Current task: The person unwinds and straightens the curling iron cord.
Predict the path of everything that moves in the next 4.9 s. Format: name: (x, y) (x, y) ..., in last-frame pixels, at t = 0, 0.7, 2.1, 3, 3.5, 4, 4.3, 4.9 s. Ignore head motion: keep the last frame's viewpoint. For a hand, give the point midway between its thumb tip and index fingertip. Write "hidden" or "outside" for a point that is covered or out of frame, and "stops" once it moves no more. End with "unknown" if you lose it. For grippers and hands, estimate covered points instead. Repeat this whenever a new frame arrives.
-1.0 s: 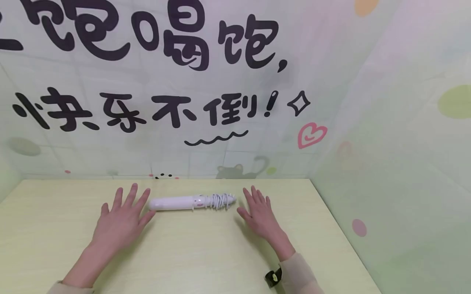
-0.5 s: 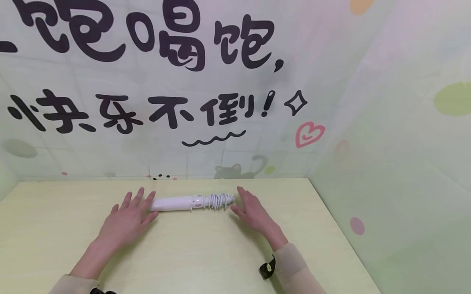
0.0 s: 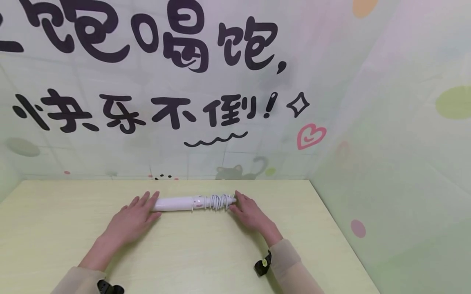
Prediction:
white power cord with plug: (220, 202) (219, 203) (219, 211) (222, 208) (224, 204) (224, 205) (223, 207) (223, 209)
right hand: (227, 198) (222, 200) (224, 209) (229, 205) (231, 199) stops

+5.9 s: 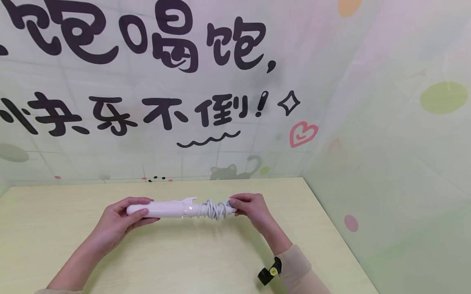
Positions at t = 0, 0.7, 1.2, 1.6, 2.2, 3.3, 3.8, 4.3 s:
white curling iron: (182, 209) (180, 209) (180, 210) (178, 210) (177, 208) (173, 207) (170, 206) (167, 206)
white power cord with plug: (218, 210) (217, 210) (217, 211) (221, 209) (221, 207) (219, 204) stops
left hand: (145, 206) (143, 206) (142, 206) (140, 206) (138, 205) (132, 205) (128, 205) (126, 205)
right hand: (223, 201) (222, 201) (223, 203) (224, 201) (227, 196) (226, 205) (237, 203) (249, 197)

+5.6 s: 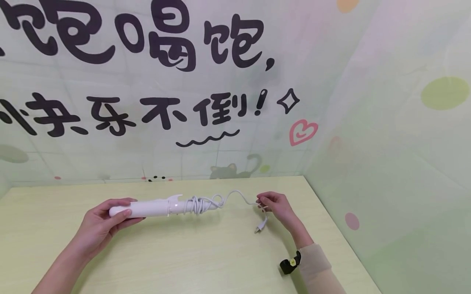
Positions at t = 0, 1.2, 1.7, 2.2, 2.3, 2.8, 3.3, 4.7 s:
white curling iron: (166, 207) (166, 210) (165, 210) (162, 214) (162, 214) (161, 215) (157, 213) (155, 213)
white power cord with plug: (222, 202) (219, 205) (220, 206) (221, 212) (221, 213) (223, 205) (225, 203) (223, 216)
left hand: (125, 207) (125, 209) (124, 210) (121, 214) (121, 214) (119, 213) (115, 212) (112, 213)
right hand: (253, 197) (223, 197) (223, 203) (232, 206) (233, 204) (242, 196) (251, 194) (246, 200)

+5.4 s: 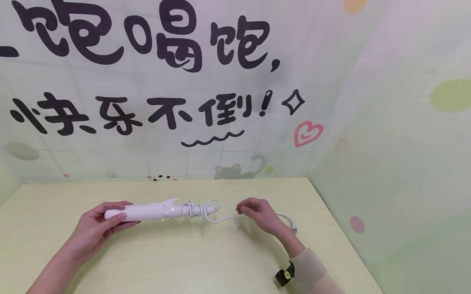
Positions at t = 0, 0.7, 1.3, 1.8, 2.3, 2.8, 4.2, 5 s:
white power cord with plug: (228, 217) (227, 222) (229, 221) (230, 212) (231, 199) (230, 200) (232, 208) (229, 211)
left hand: (121, 211) (122, 213) (124, 213) (119, 215) (115, 213) (111, 213) stops
right hand: (233, 208) (222, 220) (224, 221) (229, 210) (244, 198) (248, 197) (245, 194) (217, 197)

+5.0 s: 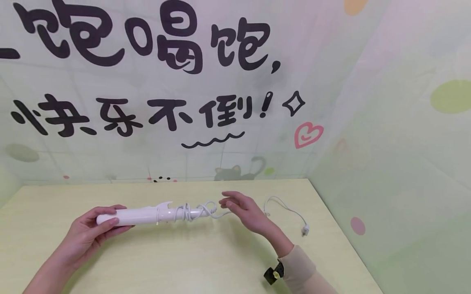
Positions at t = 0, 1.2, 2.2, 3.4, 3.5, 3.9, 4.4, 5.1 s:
white curling iron: (156, 215) (156, 219) (148, 214) (145, 218) stops
white power cord with plug: (230, 212) (233, 212) (234, 200) (235, 220) (235, 221) (235, 224) (233, 221) (231, 221)
left hand: (111, 216) (111, 220) (104, 216) (98, 221) stops
right hand: (218, 198) (222, 215) (243, 200) (237, 209) (235, 207) (227, 203) (211, 212) (210, 223)

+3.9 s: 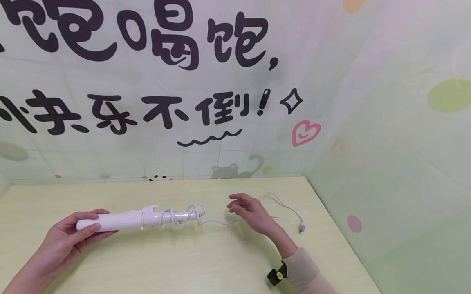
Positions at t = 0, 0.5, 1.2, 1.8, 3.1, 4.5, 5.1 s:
white curling iron: (141, 218) (142, 217) (141, 217) (139, 222) (127, 216) (130, 219) (131, 222)
white power cord with plug: (232, 223) (230, 220) (228, 220) (232, 210) (231, 219) (223, 234) (221, 227)
left hand: (92, 222) (93, 220) (93, 220) (90, 223) (76, 220) (79, 223) (81, 224)
right hand: (224, 202) (207, 211) (207, 222) (222, 211) (230, 216) (202, 214) (199, 229)

